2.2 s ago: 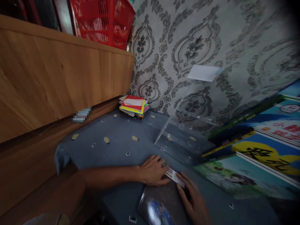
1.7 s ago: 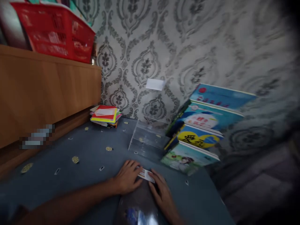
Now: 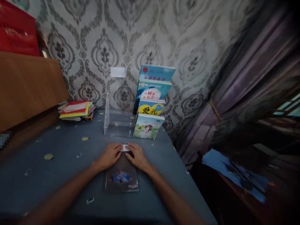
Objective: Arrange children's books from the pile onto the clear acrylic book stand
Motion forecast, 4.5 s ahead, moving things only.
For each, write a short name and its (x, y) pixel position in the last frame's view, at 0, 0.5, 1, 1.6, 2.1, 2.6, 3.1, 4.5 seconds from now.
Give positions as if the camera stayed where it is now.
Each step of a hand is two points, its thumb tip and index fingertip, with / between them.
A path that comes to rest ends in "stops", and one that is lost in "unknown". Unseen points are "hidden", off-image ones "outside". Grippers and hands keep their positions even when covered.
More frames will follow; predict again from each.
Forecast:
dark blue paperback with gold title and brown back: (122, 167) (121, 169) (121, 169) (114, 166) (109, 161) stops
left hand: (120, 152)/(124, 148) (120, 152)/(123, 148) (119, 152)/(121, 148) (116, 149)/(121, 146) (124, 152)/(124, 148) (125, 153)/(128, 150) (126, 154)/(130, 151) (127, 156)/(126, 156)
right hand: (127, 154)/(124, 147) (127, 152)/(125, 146) (129, 150)/(127, 145) (132, 146)/(129, 144) stops

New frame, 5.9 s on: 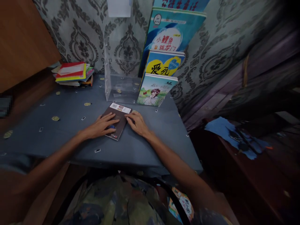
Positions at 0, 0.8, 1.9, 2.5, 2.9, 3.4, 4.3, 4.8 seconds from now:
dark blue paperback with gold title and brown back: (114, 121) (114, 122) (114, 123) (111, 125) (108, 129) stops
left hand: (115, 130)/(119, 121) (121, 138)/(121, 130) (118, 139)/(120, 131) (113, 146)/(113, 136) (123, 138)/(124, 135) (125, 124)/(129, 123) (124, 129)/(129, 127) (125, 146)/(129, 139)
right hand: (127, 119)/(123, 117) (126, 126)/(123, 131) (123, 136)/(122, 139) (129, 134)/(125, 134) (130, 119)/(125, 119) (132, 121)/(125, 119) (132, 124)/(126, 121) (131, 124)/(126, 121)

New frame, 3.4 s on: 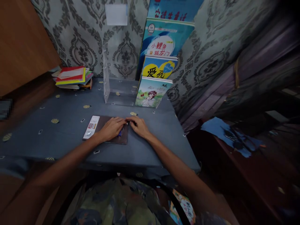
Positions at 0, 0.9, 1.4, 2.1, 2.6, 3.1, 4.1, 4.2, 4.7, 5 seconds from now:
dark blue paperback with gold title and brown back: (107, 129) (106, 130) (106, 130) (106, 129) (106, 131) (113, 121) (120, 130) stops
left hand: (123, 125)/(127, 124) (122, 130)/(127, 128) (123, 147)/(127, 140) (123, 145)/(128, 141) (111, 143)/(114, 134) (103, 122)/(103, 126) (115, 117)/(118, 114) (116, 117)/(119, 115) (119, 117)/(121, 116) (125, 117)/(129, 115)
right hand: (130, 122)/(124, 120) (130, 125)/(124, 122) (129, 125)/(124, 123) (127, 126)/(123, 123) (126, 129)/(123, 123) (129, 120)/(125, 119) (133, 120)/(133, 120) (136, 119)/(134, 117) (137, 117)/(136, 110) (137, 118)/(135, 111)

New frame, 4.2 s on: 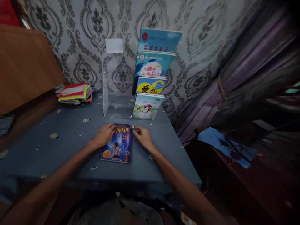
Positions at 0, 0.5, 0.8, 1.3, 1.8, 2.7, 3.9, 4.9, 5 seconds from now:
left hand: (114, 130)/(117, 128) (117, 130)/(119, 129) (123, 129)/(127, 127) (127, 129)/(133, 127) (127, 127)/(131, 125) (127, 130)/(133, 129) (125, 131)/(130, 131) (130, 151)/(131, 141) (130, 156)/(132, 143)
right hand: (133, 131)/(132, 130) (135, 130)/(133, 123) (135, 130)/(133, 124) (135, 130)/(132, 125) (135, 130)/(132, 123) (135, 131)/(132, 125) (132, 132)/(129, 125) stops

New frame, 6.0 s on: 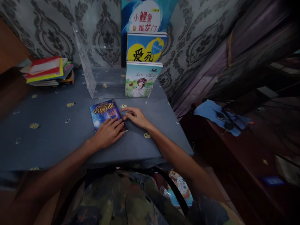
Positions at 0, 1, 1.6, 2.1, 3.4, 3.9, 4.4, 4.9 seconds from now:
left hand: (124, 131)/(125, 125) (98, 115)/(99, 111) (97, 116)/(97, 111) (97, 112)/(99, 108) (109, 135)/(122, 134) (105, 125)/(106, 115) (95, 113)/(90, 105) (97, 110)/(96, 105)
right hand: (125, 114)/(120, 111) (110, 119)/(105, 113) (104, 112)/(101, 106) (112, 107)/(109, 102) (114, 110)/(112, 103) (114, 124)/(110, 116) (114, 126)/(111, 117) (118, 115)/(117, 107)

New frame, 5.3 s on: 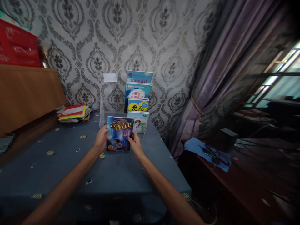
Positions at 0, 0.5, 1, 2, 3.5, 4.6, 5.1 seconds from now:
dark blue paperback with gold title and brown back: (120, 134) (123, 134) (123, 133) (136, 116) (137, 120) stops
left hand: (110, 130)/(112, 126) (116, 139)/(117, 136) (117, 140)/(117, 139) (130, 122)/(130, 120) (129, 116)/(132, 107) (129, 123)/(129, 115) (128, 124)/(128, 115)
right hand: (128, 137)/(127, 130) (130, 139)/(130, 135) (130, 139)/(130, 136) (143, 121)/(144, 118) (145, 126)/(144, 123) (146, 125)/(146, 119) (146, 126)/(146, 120)

